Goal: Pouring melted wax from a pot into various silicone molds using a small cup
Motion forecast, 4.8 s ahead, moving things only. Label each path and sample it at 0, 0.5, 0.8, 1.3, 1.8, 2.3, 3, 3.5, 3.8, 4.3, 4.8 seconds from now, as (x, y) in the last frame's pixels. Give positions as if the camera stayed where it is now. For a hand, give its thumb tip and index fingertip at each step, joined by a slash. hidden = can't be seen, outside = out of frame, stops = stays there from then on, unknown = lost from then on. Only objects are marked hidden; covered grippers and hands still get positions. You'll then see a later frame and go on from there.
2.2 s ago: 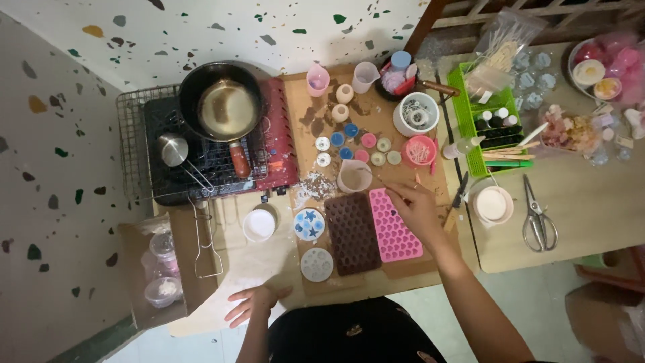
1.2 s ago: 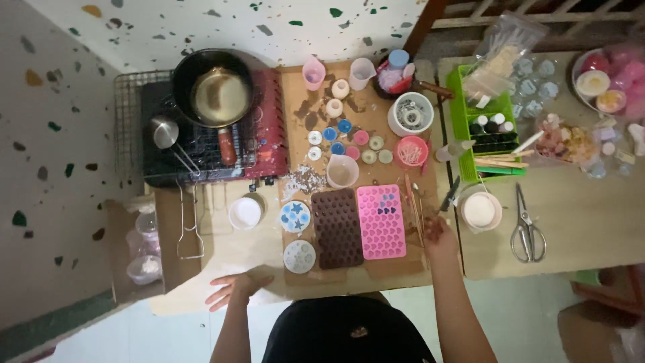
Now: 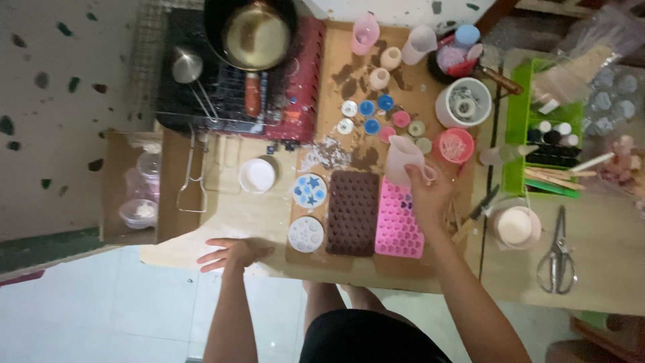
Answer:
translucent plastic pouring cup: (405, 161) (444, 212) (449, 209) (444, 194) (439, 192) (441, 192) (437, 189) (436, 190) (434, 190) (436, 192) (451, 207)
left hand: (270, 250)/(207, 243) (274, 252)/(209, 242) (276, 251)/(216, 240) (278, 252)/(220, 240) (268, 246)/(209, 241) (279, 250)/(228, 241) (281, 248)/(227, 244) (273, 242)/(215, 234) (273, 249)/(211, 237) (273, 246)/(210, 240) (277, 250)/(216, 241)
right hand: (405, 170)/(416, 165) (451, 212)/(458, 209) (455, 207)/(465, 204) (444, 192)/(460, 200) (441, 188)/(457, 198) (443, 188)/(460, 201) (439, 186)/(449, 191) (440, 187)/(449, 189) (438, 191)/(443, 185) (439, 190)/(448, 190) (461, 203)/(467, 203)

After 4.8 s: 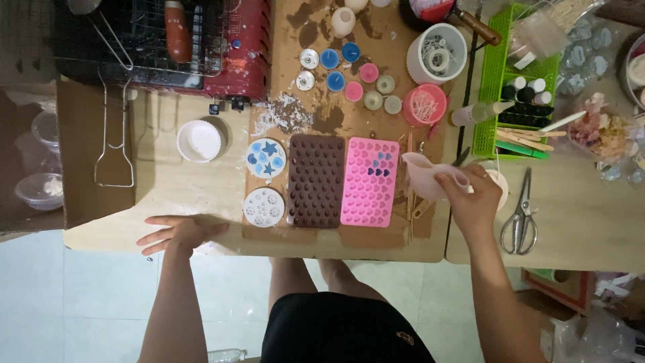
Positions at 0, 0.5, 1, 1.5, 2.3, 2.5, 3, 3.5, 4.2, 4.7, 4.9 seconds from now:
translucent plastic pouring cup: (428, 177) (409, 198) (397, 183) (396, 181) (394, 179) (393, 178) (393, 177) (389, 176) (386, 175) (388, 174) (389, 170)
right hand: (439, 173)/(446, 174) (413, 194)/(418, 191) (405, 178)/(412, 187) (400, 178)/(411, 179) (398, 179)/(407, 175) (398, 176)/(403, 175) (396, 175)/(404, 173) (392, 176)/(402, 174) (391, 173)/(396, 173) (392, 170)/(402, 172) (392, 167)/(403, 171)

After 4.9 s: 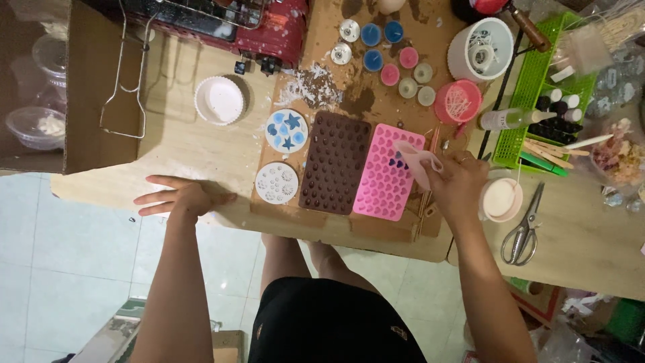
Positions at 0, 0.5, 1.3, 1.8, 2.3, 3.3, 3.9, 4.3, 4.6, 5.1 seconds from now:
translucent plastic pouring cup: (418, 163) (419, 162) (417, 161) (414, 160) (413, 159) (415, 159) (441, 173) (455, 167) (402, 101) outside
right hand: (422, 160)/(433, 166) (423, 157)/(432, 158) (423, 157)/(431, 156) (418, 159)/(428, 157) (418, 158)/(426, 157) (420, 157)/(429, 158) (462, 183)/(463, 178) (470, 175)/(473, 176) (420, 105)/(430, 96) outside

